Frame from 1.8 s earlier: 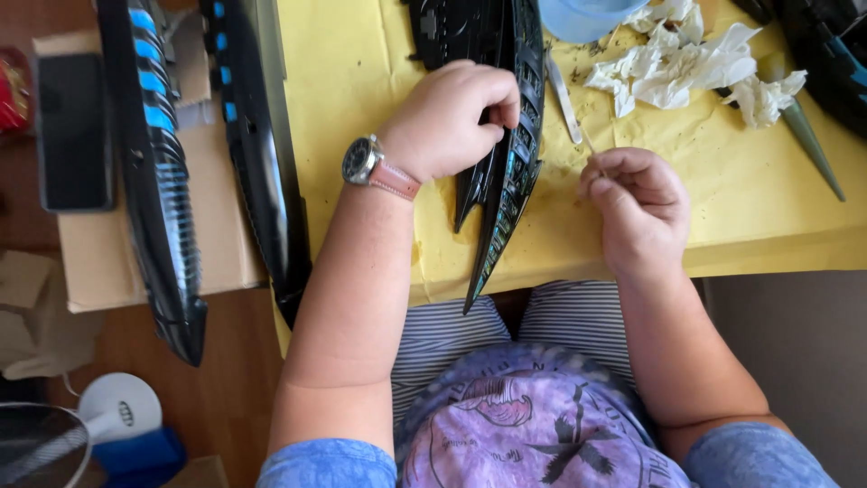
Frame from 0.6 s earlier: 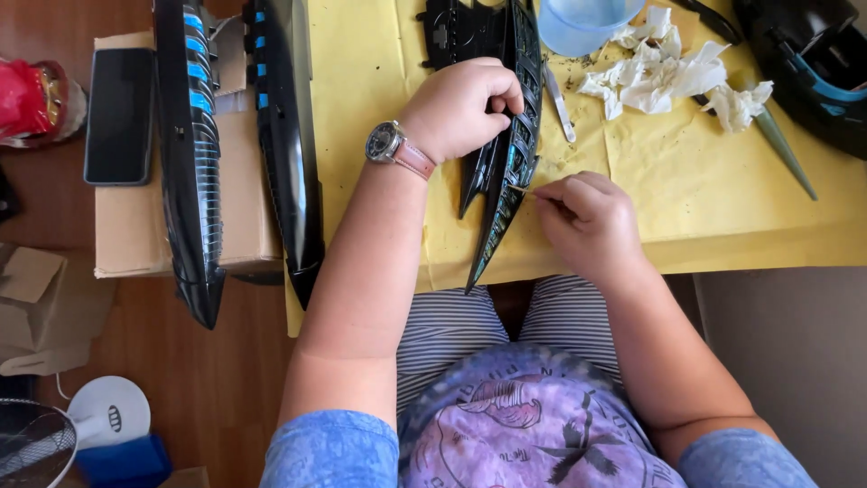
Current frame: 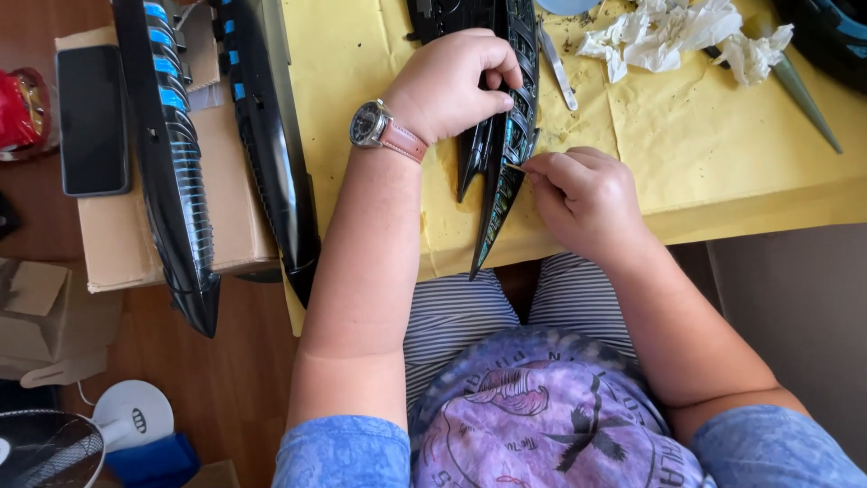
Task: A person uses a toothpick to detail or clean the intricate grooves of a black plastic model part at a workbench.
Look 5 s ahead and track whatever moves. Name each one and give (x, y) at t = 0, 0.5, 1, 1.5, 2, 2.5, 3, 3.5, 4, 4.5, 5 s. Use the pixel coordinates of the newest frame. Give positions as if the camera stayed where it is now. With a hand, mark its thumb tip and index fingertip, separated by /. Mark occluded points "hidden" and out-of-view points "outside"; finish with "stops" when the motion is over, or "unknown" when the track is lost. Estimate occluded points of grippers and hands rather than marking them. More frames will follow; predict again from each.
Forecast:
wooden toothpick: (518, 168) (516, 171) (518, 166) (516, 169) (518, 173) (518, 165) (519, 174) (553, 161) (588, 148) (578, 152) (530, 130)
left hand: (510, 107)/(513, 93) (510, 106)/(513, 94) (511, 106)/(515, 93) (510, 106)/(514, 93) (511, 106)/(514, 92) (511, 106)/(513, 91) (511, 106)/(515, 92) (503, 98)/(512, 94) (515, 68)/(510, 76) (503, 69)/(506, 66) (496, 75)/(502, 67)
right hand: (541, 171)/(529, 169) (544, 171)/(527, 168) (542, 170)/(528, 169) (542, 174)/(530, 175) (543, 173)/(529, 171) (543, 171)/(529, 172) (542, 171)/(528, 169) (572, 164)/(560, 160) (602, 155)/(605, 155) (591, 157)/(589, 157) (552, 127)/(547, 127)

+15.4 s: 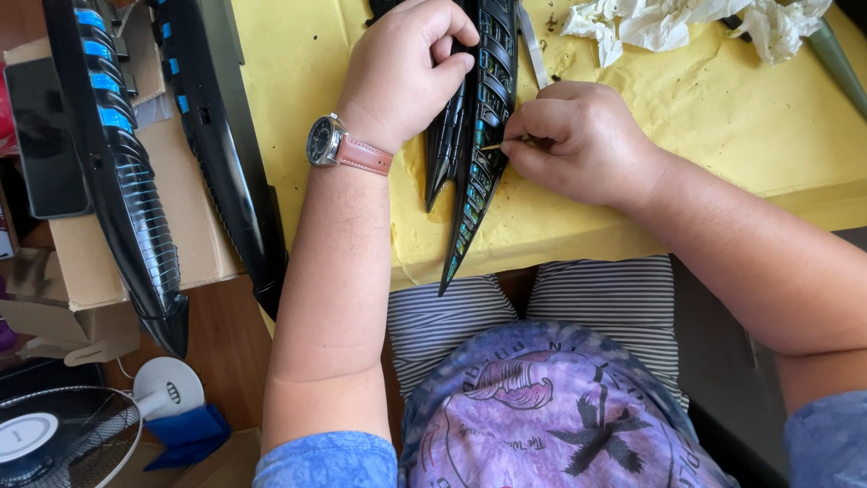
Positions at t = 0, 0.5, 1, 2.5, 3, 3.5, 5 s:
wooden toothpick: (494, 146) (495, 147) (496, 145) (500, 89) (530, 54) (540, 60) (492, 92)
black wing-shaped ribbed model part: (484, 96) (484, 96) (483, 97) (481, 93) (481, 89) (459, 101) (462, 99)
left hand: (462, 62)/(465, 51) (461, 62)/(465, 52) (460, 62)/(464, 51) (457, 60)/(468, 53) (456, 56)/(469, 46) (437, 75)/(451, 60) (439, 68)/(460, 61)
right hand: (510, 141)/(513, 142) (510, 141)/(514, 143) (510, 141)/(513, 142) (523, 95)/(511, 93) (558, 55)/(542, 54) (570, 60)/(560, 57) (515, 90)/(506, 91)

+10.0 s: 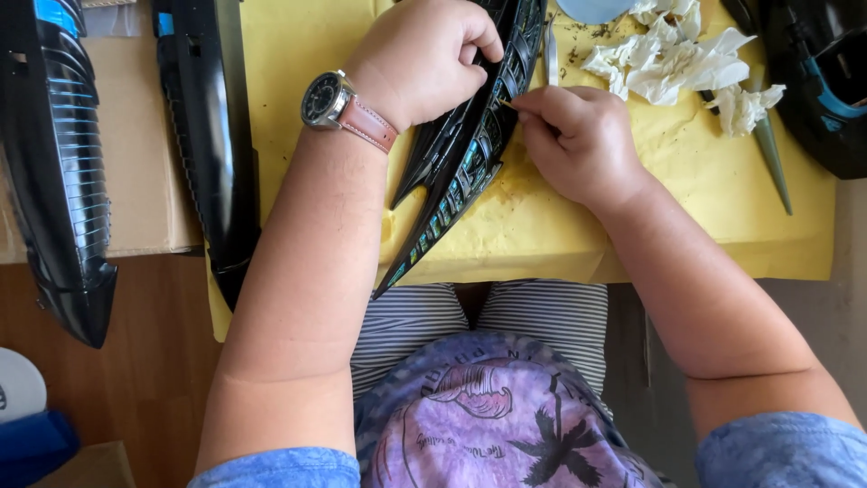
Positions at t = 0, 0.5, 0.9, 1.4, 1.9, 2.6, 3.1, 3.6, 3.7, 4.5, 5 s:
wooden toothpick: (507, 103) (507, 102) (510, 101) (509, 97) (520, 105) (519, 115) (515, 127) (519, 126) (522, 118) (521, 122) (516, 135)
right hand: (533, 110)/(516, 101) (530, 108)/(520, 101) (530, 109)/(518, 102) (536, 109)/(533, 129) (540, 105)/(525, 105) (541, 119)/(535, 135) (537, 132)/(526, 139) (539, 130)/(530, 131) (539, 129)/(531, 131) (538, 133)/(529, 135) (535, 138)/(524, 139)

